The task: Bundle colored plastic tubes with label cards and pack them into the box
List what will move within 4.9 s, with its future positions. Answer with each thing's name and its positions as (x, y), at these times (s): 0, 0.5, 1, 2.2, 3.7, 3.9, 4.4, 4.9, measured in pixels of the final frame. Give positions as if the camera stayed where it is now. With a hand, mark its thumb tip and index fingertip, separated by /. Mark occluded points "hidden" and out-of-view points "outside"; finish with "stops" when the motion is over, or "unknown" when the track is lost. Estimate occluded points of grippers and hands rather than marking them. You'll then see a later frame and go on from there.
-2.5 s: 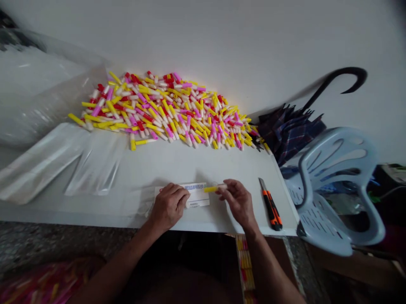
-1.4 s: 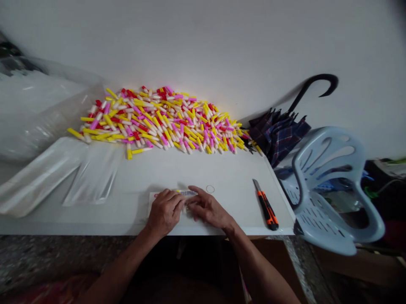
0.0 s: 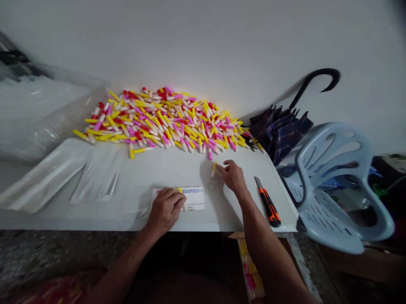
clear plastic bag: (154, 203) (151, 204) (153, 205) (156, 211) (156, 206) stops
white label card: (187, 198) (185, 198) (186, 198) (182, 195) (186, 193) (187, 195) (186, 194) (183, 189)
yellow and white tube: (214, 170) (215, 161) (209, 191) (183, 196) (179, 194) (180, 196) (178, 194) hidden
pink and white tube: (210, 154) (210, 154) (210, 154) (210, 154) (219, 167) (216, 167) (200, 190) (184, 194)
right hand: (214, 166)/(219, 164) (213, 166)/(216, 165) (213, 195)/(213, 193) (186, 207)/(189, 189) (218, 160)/(219, 159) (214, 164)/(220, 162) (204, 191)/(206, 194) (194, 196)/(189, 198)

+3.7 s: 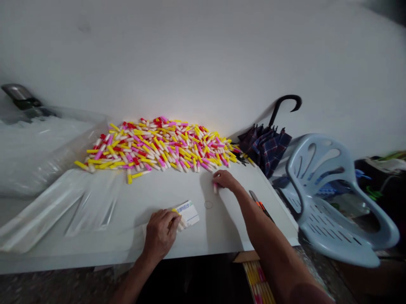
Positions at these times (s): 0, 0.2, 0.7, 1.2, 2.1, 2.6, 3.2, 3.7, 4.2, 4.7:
clear plastic bag: (155, 231) (154, 234) (154, 234) (154, 233) (152, 236) (151, 236) (150, 238) (152, 237) (150, 232) (149, 232)
white label card: (185, 215) (186, 217) (185, 215) (182, 210) (181, 220) (179, 219) (179, 221) (176, 223) (179, 218) (179, 218)
pink and white tube: (215, 186) (212, 186) (198, 210) (183, 216) (179, 226) hidden hidden hidden hidden hidden
right hand: (214, 179)/(215, 178) (211, 183)/(216, 180) (203, 211)/(205, 214) (193, 218)/(188, 220) (189, 233)/(186, 210) (187, 229)/(181, 215) (185, 234)/(179, 218) (180, 238)/(177, 211) (194, 181)/(195, 178) (196, 172)/(197, 172)

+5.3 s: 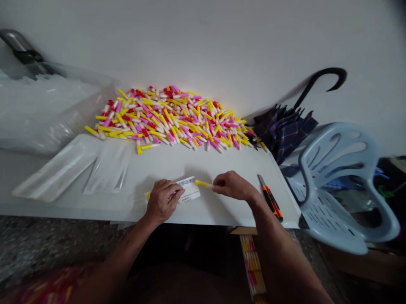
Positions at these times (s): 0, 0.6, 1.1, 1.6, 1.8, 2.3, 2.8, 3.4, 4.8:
yellow and white tube: (204, 184) (188, 191) hidden hidden hidden hidden hidden hidden hidden
pink and white tube: (216, 146) (216, 146) (216, 146) (212, 163) (206, 188) (190, 196) (183, 197) (182, 200) hidden
right hand: (214, 189)/(214, 191) (191, 193)/(187, 187) (206, 158)/(207, 159) (216, 167)/(217, 170) (212, 190)/(214, 193) (195, 200)/(191, 201) (193, 197)/(191, 199) (191, 200)/(189, 203) (220, 158)/(218, 154)

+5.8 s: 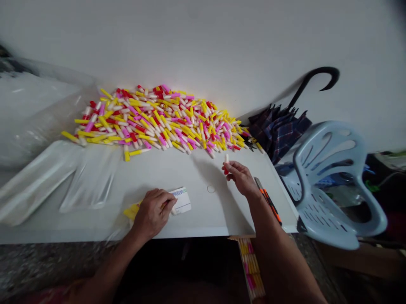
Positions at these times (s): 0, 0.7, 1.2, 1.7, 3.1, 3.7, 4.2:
clear plastic bag: (147, 213) (146, 213) (145, 213) (145, 212) (150, 216) (158, 215) (155, 226)
red and white tube: (226, 165) (191, 198) (183, 199) (179, 202) (176, 202) (177, 198) (171, 202)
left hand: (175, 198)/(174, 203) (175, 199)/(174, 203) (175, 199)/(175, 202) (175, 199)/(175, 202) (175, 196)/(175, 199) (175, 195)/(169, 190) (172, 193)/(166, 203)
right hand: (226, 164)/(224, 167) (194, 200)/(187, 197) (188, 205)/(181, 195) (186, 203)/(184, 204) (179, 203)/(177, 200) (187, 199)/(183, 199) (187, 199)/(184, 199)

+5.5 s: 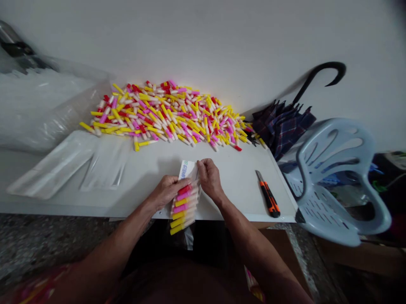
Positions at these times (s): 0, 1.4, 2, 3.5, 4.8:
clear plastic bag: (185, 208) (210, 207) (299, 264) (290, 277) (230, 267)
pink and white tube: (185, 208) (206, 214) hidden hidden (230, 274)
yellow and white tube: (185, 201) (210, 208) hidden hidden (233, 265)
pink and white tube: (187, 195) (213, 203) hidden hidden (236, 258)
red and white tube: (188, 187) (217, 198) hidden hidden (239, 251)
left hand: (191, 180)/(185, 190) (207, 181)/(207, 190) (198, 186)/(196, 185) (213, 201)/(209, 194) (232, 245)/(226, 244)
right hand: (200, 162)/(200, 168) (229, 190)/(224, 195) (345, 280)/(332, 291) (328, 293)/outside (248, 244)/(237, 260)

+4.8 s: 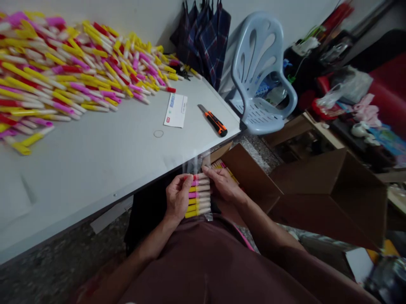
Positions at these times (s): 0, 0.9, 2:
clear plastic bag: (198, 191) (190, 205) (195, 204)
pink and white tube: (199, 195) (190, 205) hidden
yellow and white tube: (199, 188) (189, 199) (195, 198)
pink and white tube: (200, 182) (187, 193) (194, 192)
red and white tube: (200, 177) (187, 187) (194, 187)
left hand: (192, 176)/(191, 178) (183, 185)/(184, 184) (195, 204)/(191, 193)
right hand: (203, 167)/(201, 183) (193, 183)/(189, 185) (207, 198)/(201, 180)

